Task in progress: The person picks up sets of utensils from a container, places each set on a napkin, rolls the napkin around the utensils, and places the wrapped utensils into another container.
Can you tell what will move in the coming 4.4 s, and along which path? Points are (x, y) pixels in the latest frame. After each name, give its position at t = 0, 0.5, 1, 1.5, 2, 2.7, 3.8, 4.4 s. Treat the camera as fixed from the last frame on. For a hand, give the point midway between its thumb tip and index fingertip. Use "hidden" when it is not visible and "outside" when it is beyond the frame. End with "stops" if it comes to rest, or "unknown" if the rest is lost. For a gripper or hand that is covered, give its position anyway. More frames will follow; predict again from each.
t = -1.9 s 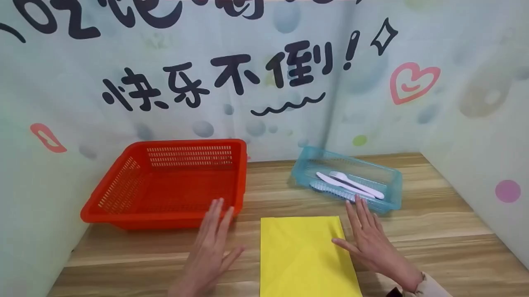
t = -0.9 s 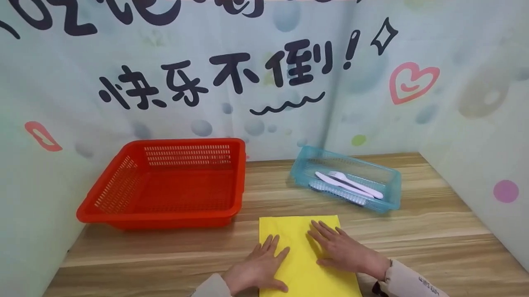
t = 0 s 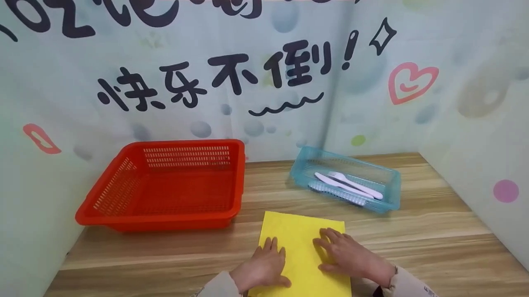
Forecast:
right hand: (315, 248) (318, 250) (317, 245) (320, 247) (320, 242) (326, 190) (337, 181) (340, 182)

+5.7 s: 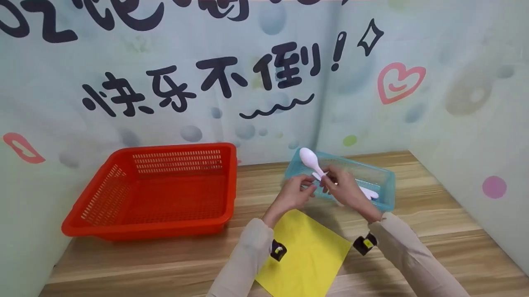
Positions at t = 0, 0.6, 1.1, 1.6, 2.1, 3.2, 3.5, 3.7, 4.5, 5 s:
pale pink plastic spoon: (321, 172) (293, 207) (283, 220) (280, 224) (281, 229) stops
left hand: (314, 177) (293, 194) (278, 206) (273, 213) (275, 218) stops
right hand: (318, 170) (291, 199) (281, 221) (282, 228) (286, 237) (285, 235) (284, 237) (285, 237) (286, 236) (289, 232)

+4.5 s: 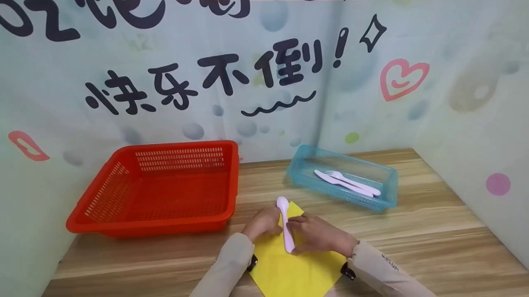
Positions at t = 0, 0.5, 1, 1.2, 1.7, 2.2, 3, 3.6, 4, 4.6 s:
pale pink plastic knife: (342, 184) (342, 184) (342, 184) (342, 184) (342, 184) (343, 181) (346, 178) (334, 165) (317, 176) (301, 206)
left hand: (280, 219) (279, 217) (303, 179) (309, 168) (320, 160) (328, 169) (331, 178) (324, 173) (321, 182) (304, 205)
right hand: (288, 233) (290, 229) (313, 188) (325, 172) (335, 167) (340, 176) (348, 178) (330, 164) (313, 174) (299, 201)

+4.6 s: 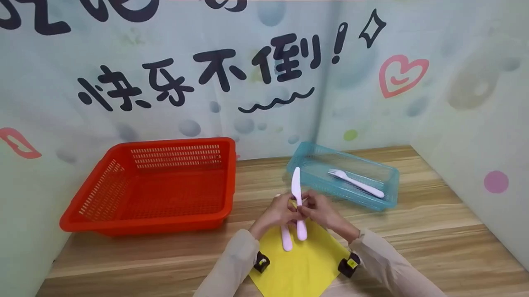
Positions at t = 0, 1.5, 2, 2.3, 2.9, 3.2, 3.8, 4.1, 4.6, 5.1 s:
pale pink plastic knife: (299, 205) (292, 220) (291, 220) (292, 220) (291, 220) (292, 220) (296, 216) stops
left hand: (302, 202) (291, 231) (293, 231) (293, 231) (293, 231) (293, 228) (315, 191) (326, 178) (337, 181) (344, 187)
right hand: (297, 198) (293, 233) (293, 233) (292, 233) (292, 234) (294, 227) (315, 190) (328, 173) (346, 171) (354, 179)

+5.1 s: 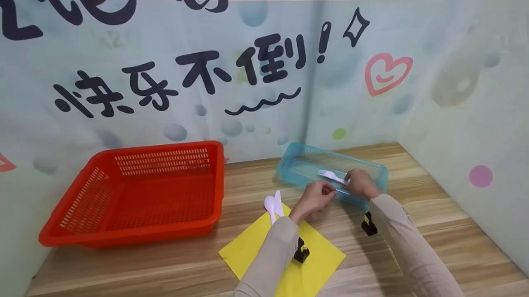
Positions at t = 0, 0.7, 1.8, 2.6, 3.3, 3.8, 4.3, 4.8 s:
pale pink plastic fork: (345, 182) (344, 180) (318, 172) (292, 201) (288, 223) stops
left hand: (334, 186) (336, 185) (323, 180) (296, 206) (285, 235) (286, 235) (287, 235) (283, 232)
right hand: (344, 178) (344, 177) (314, 165) (292, 196) (289, 211) (289, 224) (294, 232) (293, 229)

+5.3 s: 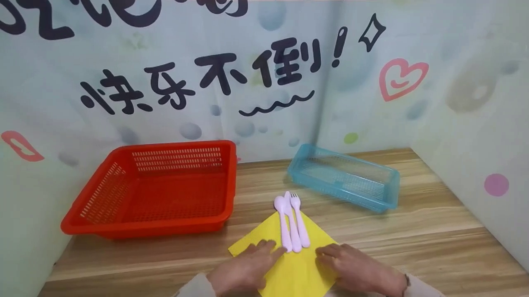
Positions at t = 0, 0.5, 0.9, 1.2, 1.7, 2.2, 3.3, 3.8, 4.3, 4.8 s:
yellow napkin: (293, 254) (292, 254) (292, 254) (292, 254) (291, 251) (288, 233) stops
left hand: (279, 265) (279, 276) (270, 260) (260, 252) (252, 245) (253, 226) (304, 255) unknown
right hand: (323, 264) (321, 274) (317, 275) (307, 280) (320, 253) (319, 231) (315, 226) (311, 248) (331, 251) (345, 248)

